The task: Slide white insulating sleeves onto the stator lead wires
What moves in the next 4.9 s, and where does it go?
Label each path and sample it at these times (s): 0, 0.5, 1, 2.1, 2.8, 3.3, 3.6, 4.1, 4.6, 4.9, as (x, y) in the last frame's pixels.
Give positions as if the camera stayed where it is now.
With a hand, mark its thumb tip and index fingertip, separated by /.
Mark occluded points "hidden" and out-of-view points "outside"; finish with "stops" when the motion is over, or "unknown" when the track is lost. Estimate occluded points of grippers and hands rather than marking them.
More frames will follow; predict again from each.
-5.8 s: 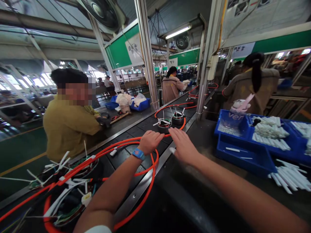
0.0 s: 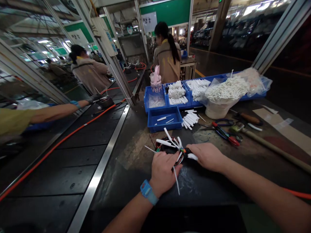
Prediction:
left hand: (182, 165)/(181, 154) (180, 160)/(181, 152) (180, 160)/(180, 155) (180, 157)/(181, 149) (180, 157)/(182, 150) (174, 168)/(170, 151) (175, 166)/(174, 151) (176, 164)/(172, 153) (178, 162)/(174, 160) (178, 162)/(174, 160)
right hand: (192, 157)/(187, 153) (186, 151)/(178, 137) (178, 151)/(173, 134) (201, 130)/(202, 126) (253, 101)/(255, 99) (225, 196)/(219, 194) (224, 192)/(220, 190) (223, 186)/(218, 185) (225, 193)/(218, 190) (226, 191)/(220, 188)

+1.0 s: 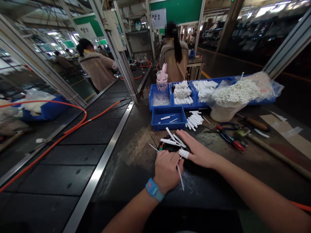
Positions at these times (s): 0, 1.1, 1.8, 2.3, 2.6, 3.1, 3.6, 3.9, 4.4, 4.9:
left hand: (183, 160)/(183, 154) (183, 156)/(185, 149) (183, 157)/(185, 150) (177, 167)/(174, 150) (178, 166)/(178, 150) (179, 163)/(176, 153) (181, 161)/(176, 159) stops
right hand: (182, 150)/(177, 133) (207, 131)/(207, 127) (266, 105)/(268, 104) (228, 200)/(223, 198) (227, 196)/(224, 194) (226, 190)/(222, 188) (228, 196)/(222, 193) (230, 195)/(223, 191) (229, 195)/(224, 194) (221, 187)/(216, 186)

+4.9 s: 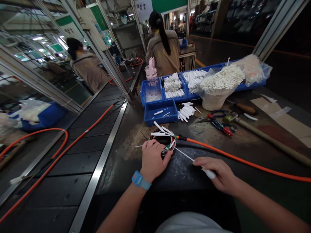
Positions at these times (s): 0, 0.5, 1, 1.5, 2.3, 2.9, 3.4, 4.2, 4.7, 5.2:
orange stator cable with white connector: (58, 156) (58, 156) (58, 156) (58, 156) (58, 156) (58, 156) (58, 156) (58, 156) (58, 156) (37, 204)
left hand: (171, 152)/(168, 150) (170, 144)/(174, 141) (177, 150)/(181, 146) (172, 150)/(171, 144) (171, 153)/(169, 149) (170, 155)/(167, 142) (157, 160)/(155, 151) (164, 161)/(164, 144) (171, 165)/(173, 148) (69, 177)/(59, 178)
right hand: (206, 170)/(201, 170) (176, 149)/(179, 146) (177, 151)/(181, 148) (179, 147)/(177, 153) (166, 145)/(169, 144) (168, 143)/(163, 135) unknown

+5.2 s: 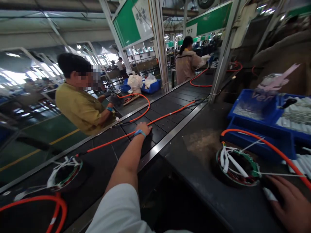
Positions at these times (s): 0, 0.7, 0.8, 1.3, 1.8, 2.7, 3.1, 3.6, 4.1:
wired stator with orange cable: (237, 167) (237, 167) (237, 167) (237, 167) (237, 167) (237, 167) (237, 167) (235, 162) (232, 160)
orange stator cable with white connector: (143, 127) (147, 116) (144, 115) (129, 128) (123, 126) (138, 119) (143, 119) (181, 127) (181, 127)
left hand: (154, 126)/(150, 122) (153, 115)/(150, 114) (150, 114)/(147, 113) (136, 124)/(135, 125) (130, 124)/(127, 123) (158, 112)/(154, 111) (172, 115)/(172, 111) (224, 173)/(240, 158) (233, 181)/(235, 164)
right hand: (273, 194)/(268, 176) (273, 197)/(265, 183) (275, 199)/(266, 183) (273, 195)/(264, 182) (274, 195)/(260, 179) (274, 195)/(260, 180) (272, 193)/(258, 177) (291, 206)/(277, 183) (265, 197)/(255, 177)

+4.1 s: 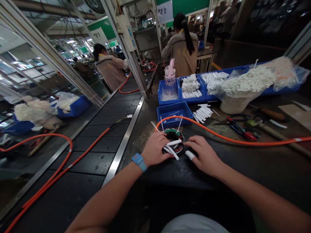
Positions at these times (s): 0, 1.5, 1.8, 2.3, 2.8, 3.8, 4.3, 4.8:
left hand: (175, 158)/(172, 145) (171, 155)/(178, 138) (173, 153)/(180, 141) (176, 154)/(182, 140) (178, 155)/(182, 142) (187, 159)/(178, 146) (185, 157)/(177, 141) (185, 159)/(176, 148)
right hand: (192, 153)/(183, 145) (183, 166)/(171, 158) (183, 157)/(173, 156) (179, 158)/(176, 159) (183, 144)/(182, 146) (186, 146)/(182, 148) (178, 150)/(176, 149) (180, 146)/(179, 147)

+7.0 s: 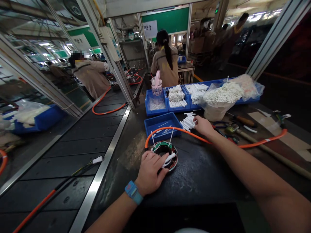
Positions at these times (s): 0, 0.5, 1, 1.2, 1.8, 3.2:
white insulating sleeve: hidden hidden (187, 156) (182, 158) (175, 170) (170, 167)
left hand: (168, 170)/(170, 155) (168, 170)/(170, 156) (175, 177)/(169, 154) (174, 175)/(168, 155) (175, 174)/(168, 153) (173, 172)/(171, 157)
right hand: (196, 126)/(194, 122) (193, 118)/(195, 119) (192, 157)/(190, 153) (187, 158)/(184, 156) (182, 177)/(173, 170) (178, 165)/(178, 169)

